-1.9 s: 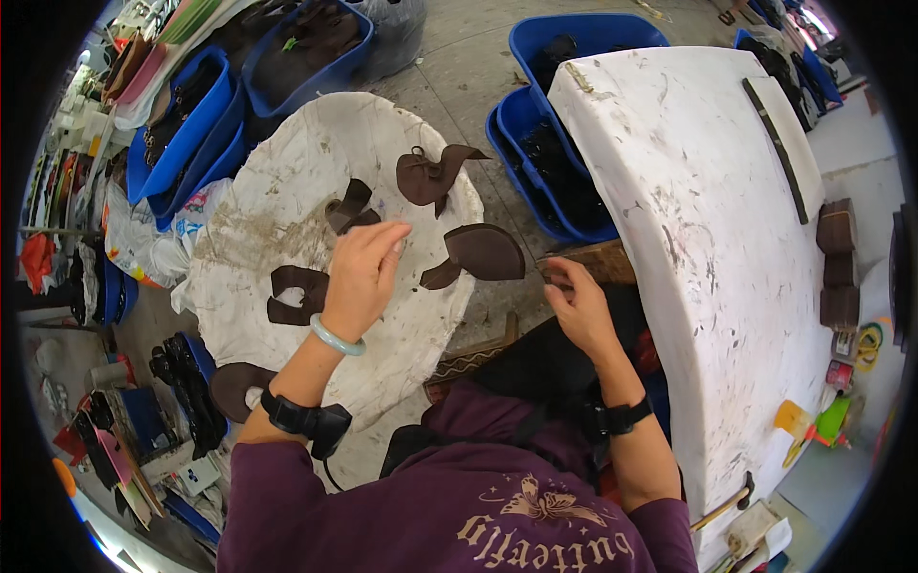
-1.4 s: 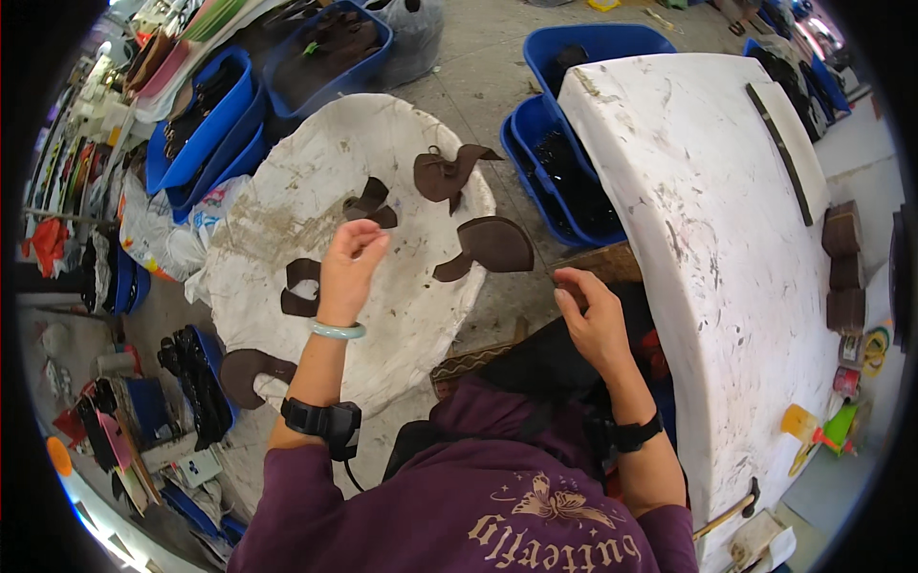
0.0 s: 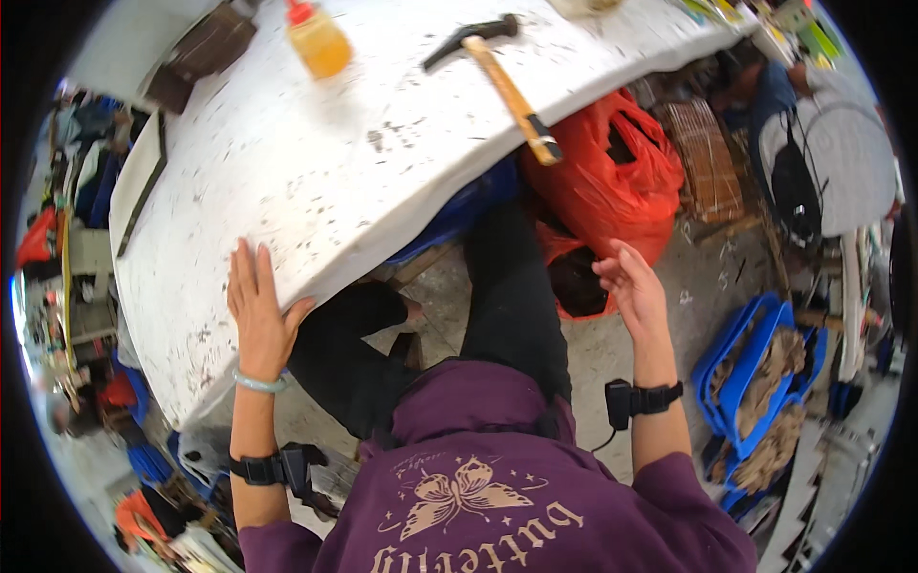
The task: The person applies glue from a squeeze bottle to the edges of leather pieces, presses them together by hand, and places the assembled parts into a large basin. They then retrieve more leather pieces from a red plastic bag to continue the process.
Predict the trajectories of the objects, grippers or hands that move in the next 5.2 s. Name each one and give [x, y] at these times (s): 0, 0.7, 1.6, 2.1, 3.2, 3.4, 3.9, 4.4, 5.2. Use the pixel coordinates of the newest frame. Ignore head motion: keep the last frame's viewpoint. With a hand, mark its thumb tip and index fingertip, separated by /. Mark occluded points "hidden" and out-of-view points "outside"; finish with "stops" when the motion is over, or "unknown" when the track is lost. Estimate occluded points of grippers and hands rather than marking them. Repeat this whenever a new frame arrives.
left hand: [300, 301]/[260, 248] [299, 294]/[271, 244] [311, 275]/[298, 249] [320, 270]/[292, 240] [320, 279]/[275, 238] [322, 284]/[278, 238] [334, 322]/[310, 277] [424, 299]/[425, 297] [471, 221]/[465, 215]
right hand: [629, 252]/[614, 243] [401, 215]/[392, 187] [378, 209]/[369, 185] [376, 203]/[369, 179] [408, 263]/[393, 225] [480, 237]/[474, 215] [641, 257]/[636, 244] [664, 314]/[665, 308] [594, 305]/[594, 299]

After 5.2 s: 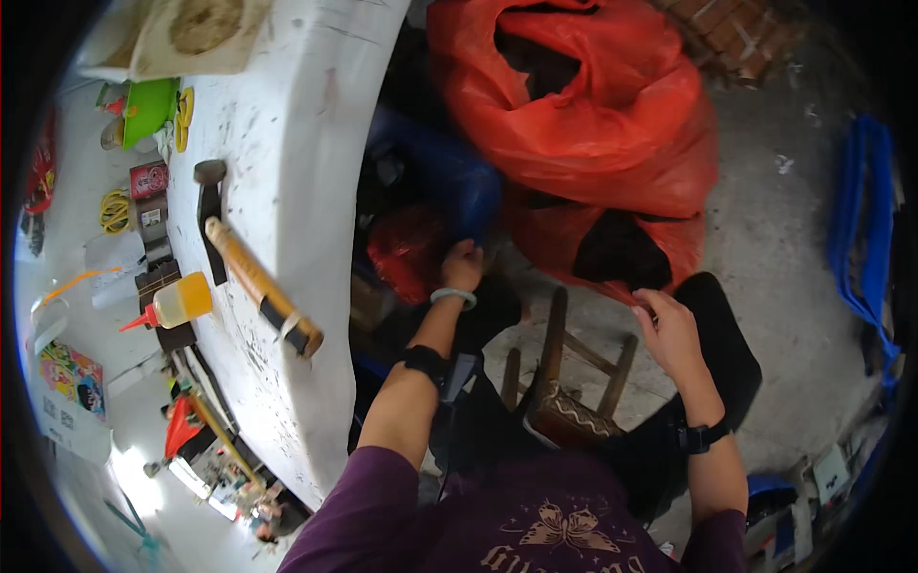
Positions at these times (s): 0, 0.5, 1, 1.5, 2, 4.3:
small red plastic bag: [406, 251] [414, 238] [406, 252] [407, 266] [426, 253] [453, 245]
left hand: [477, 249]/[473, 241] [448, 230]/[446, 215] [424, 257]/[427, 243] [406, 264]/[408, 255] [425, 262]/[425, 255] [388, 226]/[372, 232]
right hand: [641, 310]/[642, 297] [610, 280]/[610, 268] [600, 285]/[598, 267] [591, 281]/[588, 264] [598, 298]/[597, 279] [609, 251]/[609, 246]

